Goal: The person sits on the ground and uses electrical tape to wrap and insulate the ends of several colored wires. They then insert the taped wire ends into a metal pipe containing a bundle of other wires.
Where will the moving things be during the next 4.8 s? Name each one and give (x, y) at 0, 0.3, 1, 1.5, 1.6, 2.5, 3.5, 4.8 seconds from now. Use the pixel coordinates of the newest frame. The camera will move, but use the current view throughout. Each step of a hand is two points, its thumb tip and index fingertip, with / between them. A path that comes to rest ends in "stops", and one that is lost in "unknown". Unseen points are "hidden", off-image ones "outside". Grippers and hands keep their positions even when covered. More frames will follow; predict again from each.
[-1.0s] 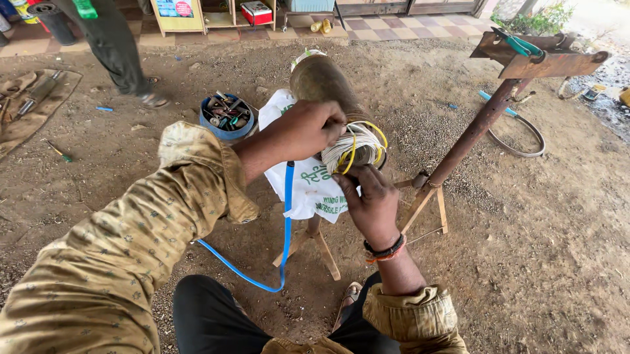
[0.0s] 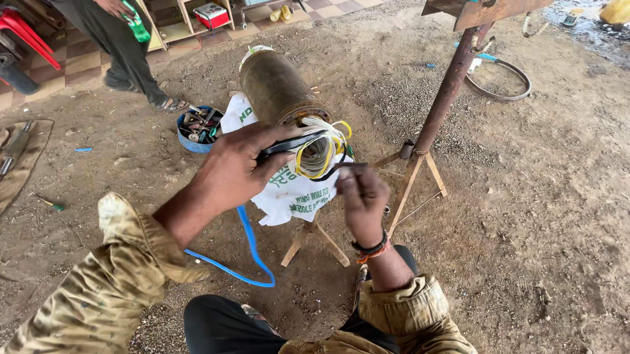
bundle of white, yellow and black wires: (321, 149) (319, 151) (317, 154) (317, 154) (317, 154) (319, 143) (325, 146) (333, 142)
blue flat cable: (270, 282) (287, 286) (288, 282) (286, 282) (286, 281) (272, 292) (271, 301) (287, 291)
left hand: (289, 156)/(297, 126) (286, 165)/(298, 132) (284, 170)/(287, 143) (286, 181)/(292, 157) (287, 179)/(295, 156) (289, 162)/(295, 137) (296, 157)/(299, 138) (324, 146)/(316, 121)
right hand: (343, 170)/(338, 170) (345, 148)/(348, 135) (343, 144)/(340, 132) (341, 142)/(331, 132) (347, 140)/(336, 129) (319, 169)/(331, 168) (334, 127)/(339, 112) (347, 133)/(346, 126)

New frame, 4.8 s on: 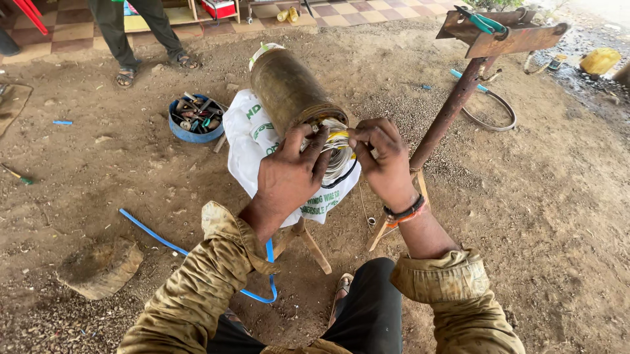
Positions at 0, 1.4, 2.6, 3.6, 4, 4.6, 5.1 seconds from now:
bundle of white, yellow and black wires: (337, 150) (336, 157) (332, 150) (315, 159) (311, 157) (312, 159) (315, 155)
blue flat cable: (273, 297) (279, 288) (214, 264) (280, 293) (283, 289) (284, 280) (285, 275)
left hand: (327, 153)/(323, 127) (328, 159)/(341, 140) (323, 159)/(318, 146) (293, 163)/(310, 144) (294, 166)/(315, 142) (317, 163)/(320, 141) (307, 161)/(319, 140)
right hand: (351, 143)/(352, 136) (344, 153)/(352, 143) (345, 144)/(351, 135) (336, 144)/(327, 115) (365, 107)/(359, 65) (335, 149)/(320, 132) (340, 150)/(325, 115)

